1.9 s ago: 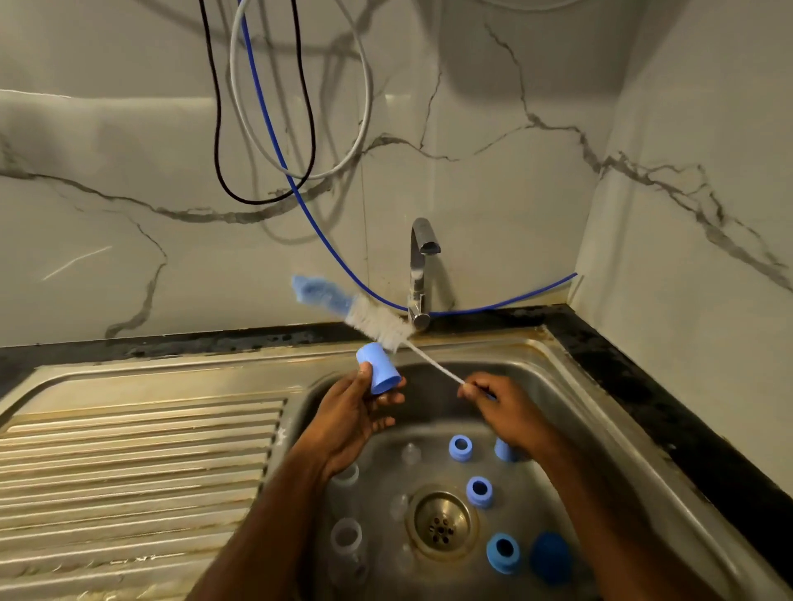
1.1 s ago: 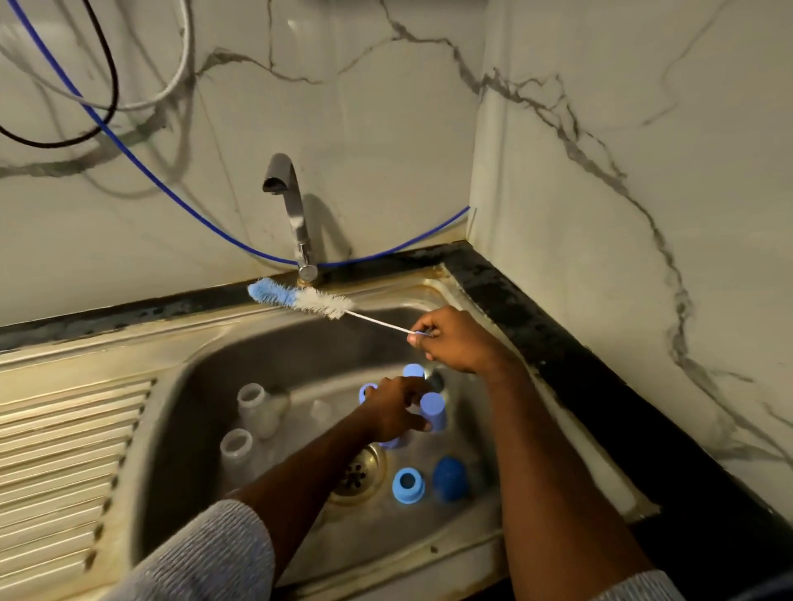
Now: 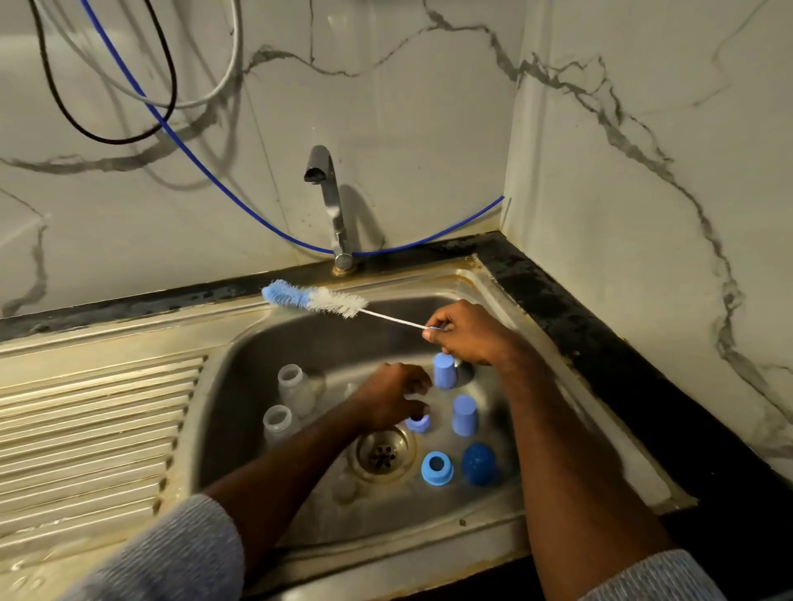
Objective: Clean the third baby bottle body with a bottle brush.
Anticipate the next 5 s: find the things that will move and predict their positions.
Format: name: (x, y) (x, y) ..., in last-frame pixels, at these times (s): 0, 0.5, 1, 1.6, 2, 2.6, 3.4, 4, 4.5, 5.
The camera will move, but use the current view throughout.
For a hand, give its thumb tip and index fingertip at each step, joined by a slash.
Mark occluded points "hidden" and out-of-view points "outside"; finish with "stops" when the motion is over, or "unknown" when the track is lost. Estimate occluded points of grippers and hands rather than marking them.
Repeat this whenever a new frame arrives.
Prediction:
blue and white bottle brush: (347, 305) (321, 316) (319, 288) (321, 308) (312, 318) (313, 328) (312, 329) (299, 331) (321, 313) (323, 309)
clear printed baby bottle body: hidden (280, 502) (286, 394) (203, 327) (179, 336) (177, 341) (225, 345) (222, 343) (217, 326) (193, 333)
left hand: (422, 410)/(423, 387) (299, 482)/(301, 431) (289, 402)/(287, 368) (241, 325)/(206, 298) (207, 344)/(174, 316) (202, 348)/(175, 319) (247, 354)/(235, 319) (249, 354)/(235, 320) (237, 345)/(201, 308) (162, 312)/(195, 333)
right hand: (425, 334)/(428, 337) (405, 342)/(408, 345) (405, 333)/(405, 339) (414, 331)/(408, 335) (409, 335)/(398, 338) (411, 332)/(400, 331) (408, 332)/(398, 330) (393, 338)/(385, 337) (412, 331)/(406, 333) (413, 325)/(407, 323)

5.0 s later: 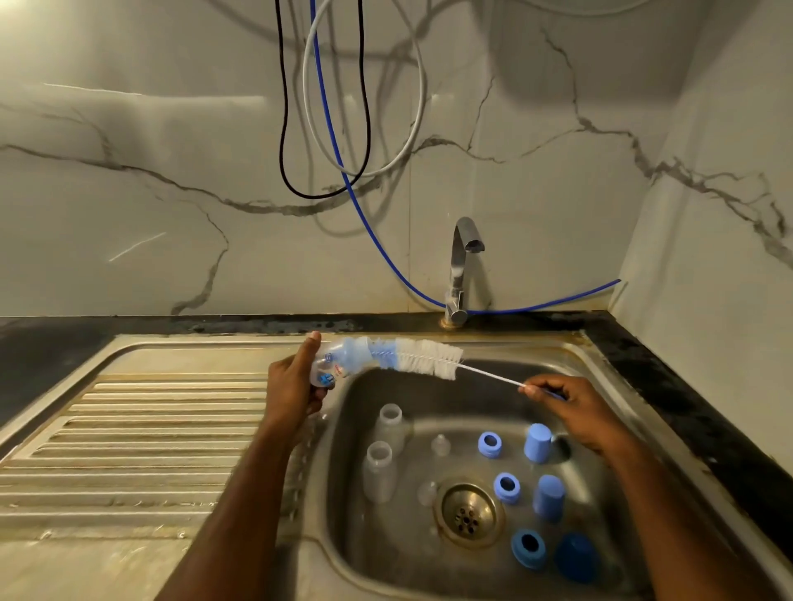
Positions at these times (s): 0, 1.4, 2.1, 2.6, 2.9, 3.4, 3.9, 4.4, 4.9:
blue and white bottle brush: (440, 359) (433, 363) (428, 361) (437, 365) (437, 366) (439, 365) (432, 364) (423, 373) (438, 367)
clear printed baby bottle body: (339, 361) (357, 349) (351, 361) (336, 359) (334, 359) (339, 359) (352, 347) (344, 368) (335, 365)
left hand: (318, 338)/(334, 360) (352, 358)/(338, 325) (322, 338)/(335, 369) (314, 337)/(322, 369) (312, 338)/(321, 368) (316, 335)/(324, 366) (348, 362)/(336, 322) (326, 337)/(338, 362) (310, 337)/(322, 360)
right hand: (526, 392)/(521, 389) (519, 402)/(512, 410) (512, 401)/(507, 402) (519, 398)/(515, 401) (518, 399)/(513, 401) (521, 396)/(516, 399) (515, 401)/(509, 408) (508, 406)/(503, 404) (518, 396)/(514, 397)

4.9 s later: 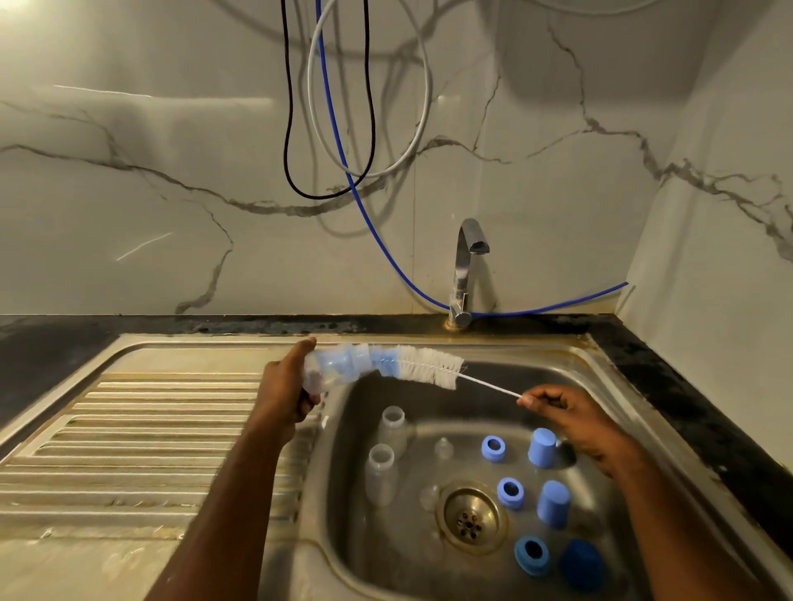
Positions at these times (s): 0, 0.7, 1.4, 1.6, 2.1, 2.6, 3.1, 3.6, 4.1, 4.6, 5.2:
blue and white bottle brush: (441, 369) (443, 361) (442, 363) (426, 365) (429, 365) (426, 364) (428, 367) (439, 366) (415, 366) (416, 380) (418, 388)
clear printed baby bottle body: (337, 367) (353, 355) (338, 359) (351, 361) (343, 359) (349, 348) (346, 369) (339, 366) (337, 348) (334, 373) (333, 379)
left hand: (312, 338)/(324, 361) (348, 351)/(342, 339) (313, 334)/(329, 361) (329, 336)/(341, 362) (317, 335)/(328, 362) (343, 369)/(333, 324) (323, 341)/(340, 380) (315, 342)/(335, 379) (332, 355)/(328, 322) (318, 337)/(333, 369) (320, 344)/(331, 366)
right hand: (523, 399)/(518, 400) (527, 397)/(524, 396) (523, 397)/(520, 397) (507, 403)/(504, 404) (509, 404)/(507, 407) (508, 403)/(503, 413) (509, 404)/(505, 401) (517, 398)/(513, 398) (497, 401)/(495, 419) (506, 400)/(502, 399) (508, 412)/(503, 412)

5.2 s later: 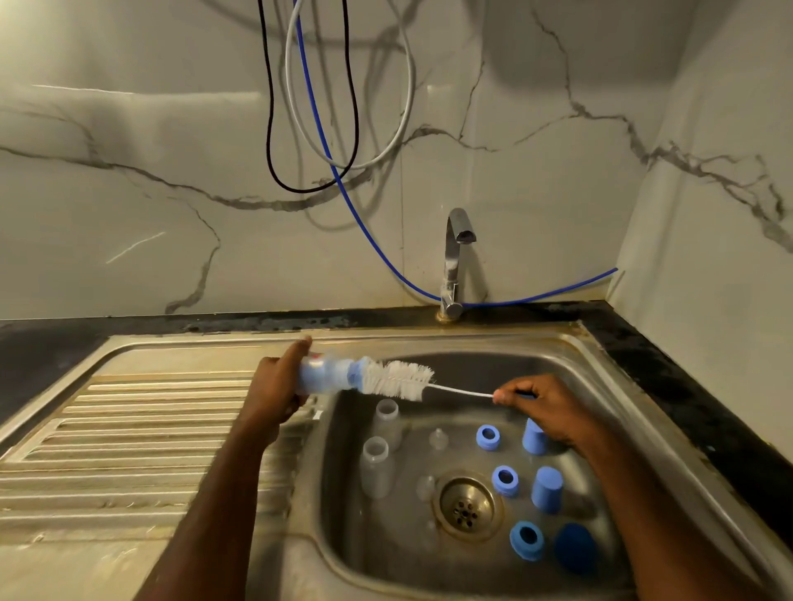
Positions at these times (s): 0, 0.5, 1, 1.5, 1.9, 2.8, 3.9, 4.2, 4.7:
blue and white bottle brush: (410, 380) (418, 379) (415, 356) (417, 331) (399, 328) (402, 348) (395, 327) (407, 331) (398, 320)
clear printed baby bottle body: (323, 374) (311, 370) (303, 347) (326, 353) (378, 366) (364, 373) (363, 361) (357, 356) (372, 356)
left hand: (309, 340)/(321, 362) (297, 336)/(304, 358) (282, 330)/(290, 342) (319, 345)/(309, 342) (381, 356)/(373, 360) (370, 365)/(362, 359) (373, 350)/(367, 353) (346, 344)/(387, 364) (361, 351)/(385, 352)
right hand: (500, 401)/(495, 401) (506, 390)/(502, 392) (502, 383)/(499, 394) (499, 385)/(490, 391) (476, 388)/(473, 389) (488, 385)/(484, 382) (479, 375)/(475, 369) (488, 376)/(484, 371) (481, 381)/(473, 373)

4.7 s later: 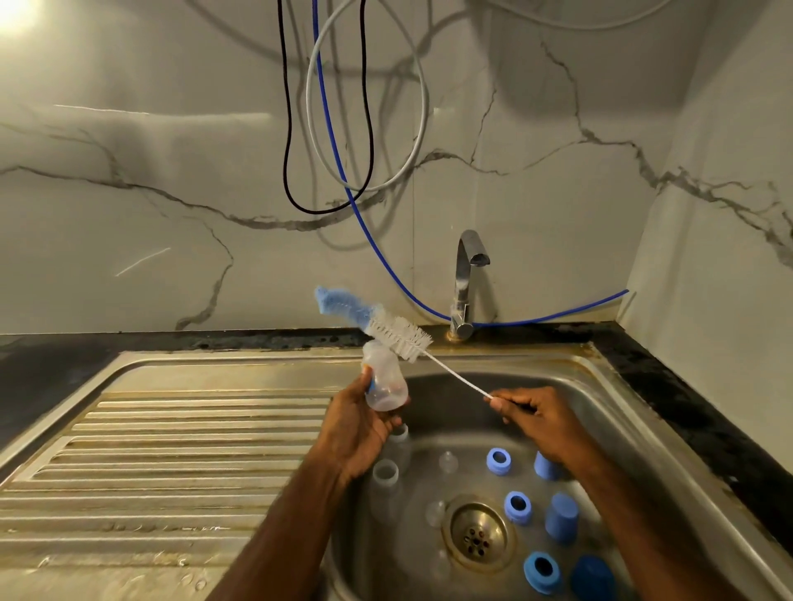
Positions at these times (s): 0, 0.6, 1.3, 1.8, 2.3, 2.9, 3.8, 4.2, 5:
blue and white bottle brush: (410, 341) (399, 383) (410, 350) (408, 366) (404, 380) (427, 324) (414, 346) (398, 374) (403, 357)
right hand: (494, 404)/(486, 395) (486, 401)/(475, 399) (492, 398)/(482, 399) (489, 408)/(480, 414) (485, 411)/(480, 419) (502, 389)/(493, 389) (485, 407)/(481, 413) (482, 416)/(479, 425) (482, 403)/(481, 414)

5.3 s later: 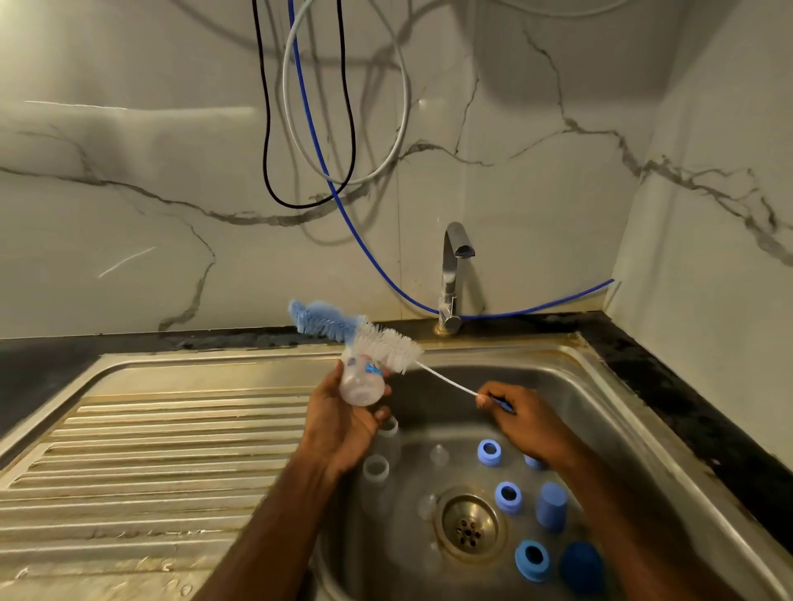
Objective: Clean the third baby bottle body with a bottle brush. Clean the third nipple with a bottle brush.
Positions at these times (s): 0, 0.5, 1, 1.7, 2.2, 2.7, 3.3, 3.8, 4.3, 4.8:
blue and white bottle brush: (400, 352) (390, 361) (403, 348) (396, 350) (397, 362) (394, 349) (419, 345) (417, 356) (412, 364) (417, 356)
clear printed baby bottle body: (363, 374) (370, 377) (371, 364) (370, 365) (358, 369) (373, 365) (400, 453) (400, 532) (393, 557) (396, 565)
left hand: (351, 361)/(382, 361) (345, 357)/(389, 358) (347, 357)/(368, 357) (346, 357)/(366, 358) (342, 357)/(364, 356) (355, 357)/(375, 361) (420, 470)/(408, 419) (399, 557)/(412, 490) (379, 562)/(396, 506) (442, 547)/(427, 490)
right hand: (479, 397)/(480, 411) (471, 404)/(473, 418) (475, 395)/(471, 404) (473, 393)/(468, 400) (474, 396)/(467, 399) (464, 401)/(458, 404) (496, 405)/(496, 412) (501, 416)/(499, 422) (499, 419)/(495, 423) (501, 412)/(497, 418)

